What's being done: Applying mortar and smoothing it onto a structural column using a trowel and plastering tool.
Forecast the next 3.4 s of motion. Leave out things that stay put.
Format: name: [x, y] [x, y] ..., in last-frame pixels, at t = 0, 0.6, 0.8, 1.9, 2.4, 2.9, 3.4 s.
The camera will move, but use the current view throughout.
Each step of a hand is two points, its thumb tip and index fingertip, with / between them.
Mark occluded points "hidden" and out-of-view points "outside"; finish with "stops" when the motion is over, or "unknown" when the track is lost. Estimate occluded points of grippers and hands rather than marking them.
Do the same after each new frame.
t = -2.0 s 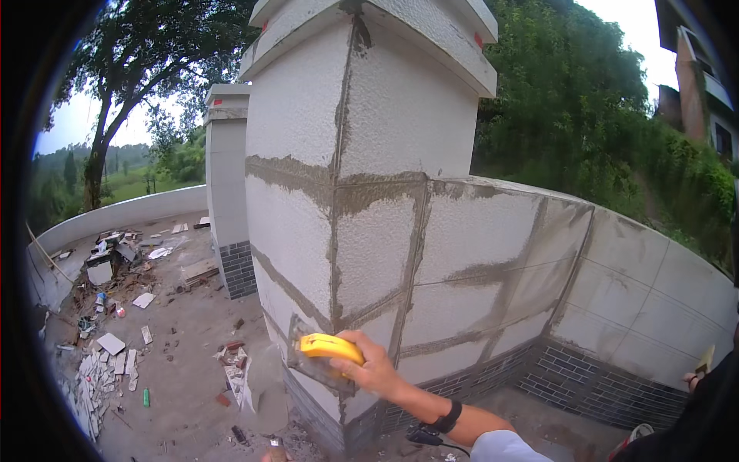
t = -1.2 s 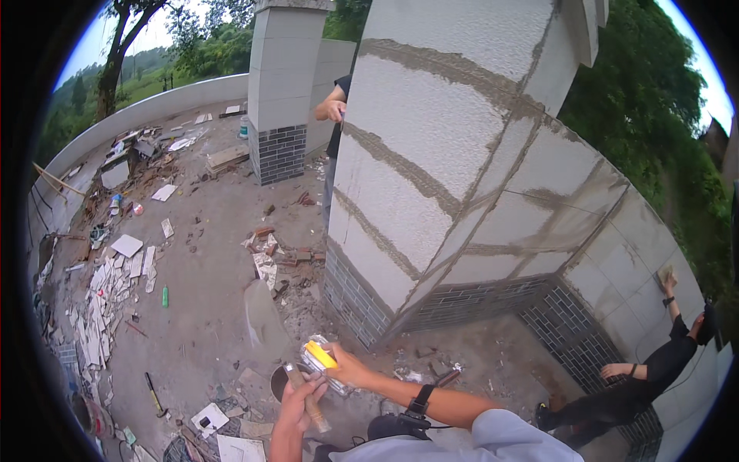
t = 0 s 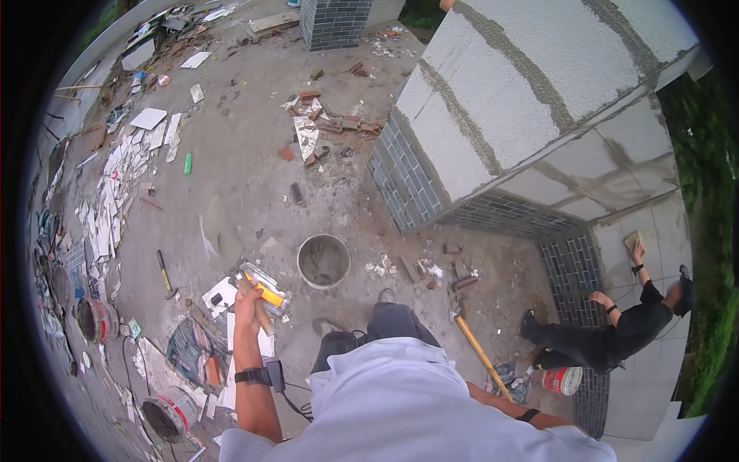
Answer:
yellow-handled grout float: [266, 293] [274, 320] [276, 291] [337, 129] [299, 78] [380, 88] [419, 105]
wooden-handled steel trowel: [226, 245] [232, 277] [237, 246] [283, 122] [295, 91] [281, 63] [281, 42]
left hand: [260, 293]/[255, 284] [269, 323]/[265, 311] [276, 298]/[272, 287] [265, 171]/[266, 169] [264, 135]/[264, 134] [259, 100]/[258, 98] [264, 69]/[261, 68]

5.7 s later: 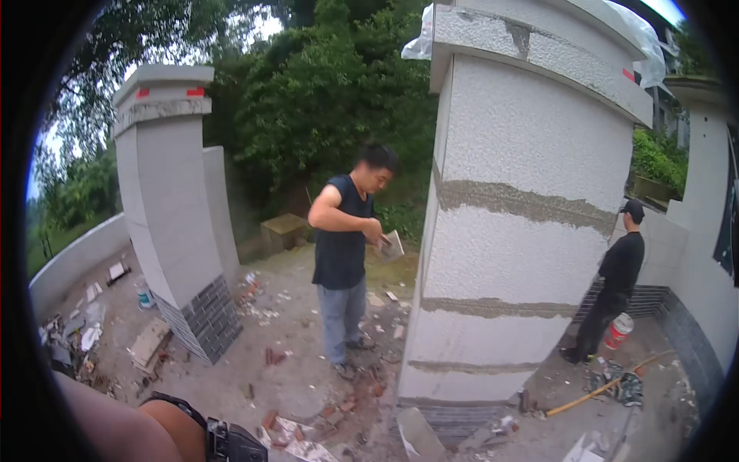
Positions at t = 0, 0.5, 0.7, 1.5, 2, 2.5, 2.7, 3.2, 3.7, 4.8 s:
yellow-handled grout float: hidden hidden hidden hidden hidden hidden hidden [381, 429] [378, 435] [387, 446]
wooden-handled steel trowel: [420, 437] [394, 402] [392, 398] [386, 390] [345, 398] [339, 397] [335, 390] [338, 375] [334, 379] [342, 389]
right hand: outside outside outside outside outside/[375, 460] outside/[374, 457] outside/[383, 457] outside outside outside

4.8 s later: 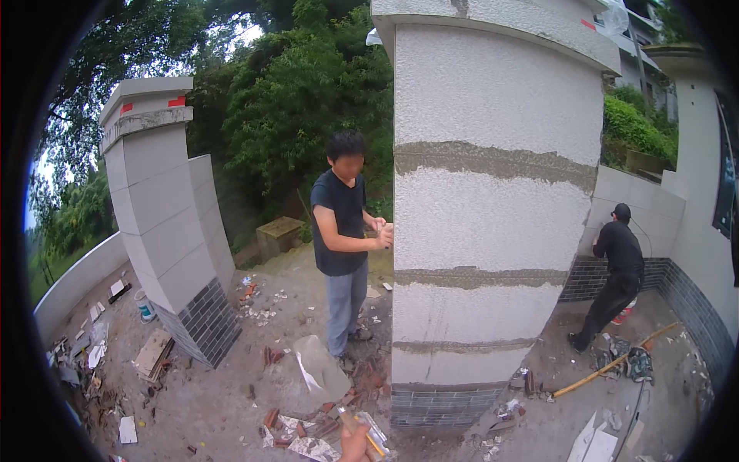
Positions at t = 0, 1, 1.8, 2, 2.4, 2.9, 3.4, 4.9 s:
yellow-handled grout float: [373, 437] [379, 440] [384, 447] [391, 448] [406, 455] outside outside outside
wooden-handled steel trowel: [324, 377] [331, 375] [332, 384] [341, 382] [366, 392] [423, 396] [479, 447] outside
left hand: [367, 423]/[362, 420] [375, 428]/[368, 425] [377, 434]/[372, 431] [384, 434]/[379, 430] [397, 447]/[399, 442] outside/[429, 461] outside outside

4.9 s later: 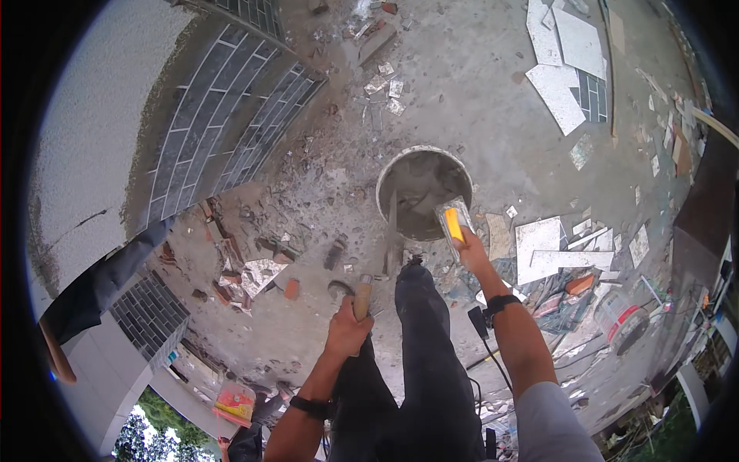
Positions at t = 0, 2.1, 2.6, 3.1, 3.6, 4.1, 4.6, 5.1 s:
yellow-handled grout float: [455, 226] [476, 310] hidden hidden hidden hidden outside outside
wooden-handled steel trowel: [388, 243] [404, 240] outside hidden hidden hidden outside outside
left hand: [370, 318]/[357, 307] [395, 313]/[382, 293] outside unknown
right hand: [452, 240]/[454, 227] [468, 331]/[477, 319] unknown

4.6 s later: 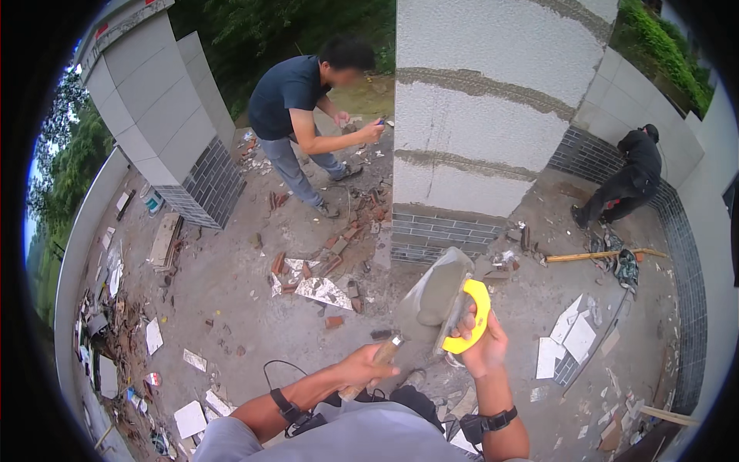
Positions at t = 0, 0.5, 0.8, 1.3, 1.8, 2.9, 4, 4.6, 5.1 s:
yellow-handled grout float: [463, 315] [398, 287] [379, 264] [366, 185] [377, 145] outside outside outside outside
wooden-handled steel trowel: [425, 312] [366, 266] [332, 231] [340, 227] [349, 202] [313, 159] [330, 158] stops
left hand: [400, 372]/[396, 363] [331, 331]/[329, 327] [294, 287]/[295, 282] [301, 269]/[303, 266] [294, 241]/[304, 238] [279, 208]/[286, 203] [293, 212]/[295, 210] [296, 211]/[297, 210] [290, 210]/[295, 209]
right hand: [496, 311]/[474, 306] [428, 278]/[408, 281] [379, 267]/[383, 267] [366, 185]/[372, 195] [371, 146]/[382, 157] outside outside unknown

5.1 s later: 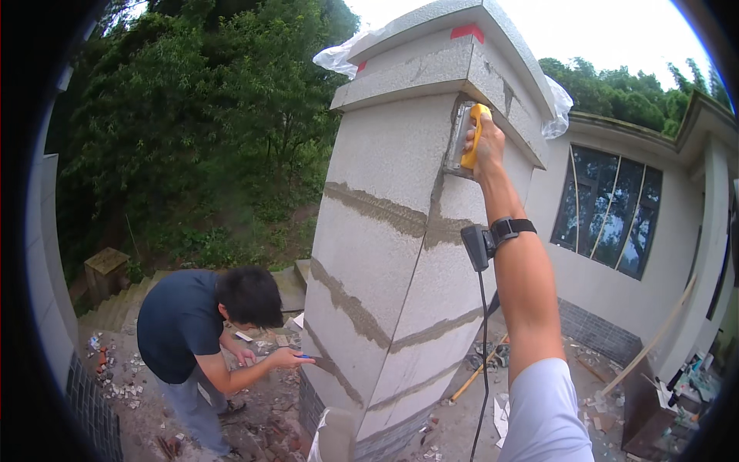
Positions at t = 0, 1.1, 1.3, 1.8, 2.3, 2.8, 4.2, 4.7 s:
yellow-handled grout float: [468, 139] [477, 140] [447, 175] [419, 235] [499, 87] [510, 102] [479, 87] [504, 89]
wooden-handled steel trowel: [334, 437] [340, 438] [339, 439] [342, 437] [340, 422] [341, 413] [351, 415] [350, 416]
right hand: [485, 114]/[472, 120] [478, 111]/[473, 126] [445, 146]/[445, 165] [419, 213]/[418, 230] [518, 64]/[501, 70] [524, 79]/[512, 86] [478, 59]/[476, 77] [518, 63]/[509, 77]

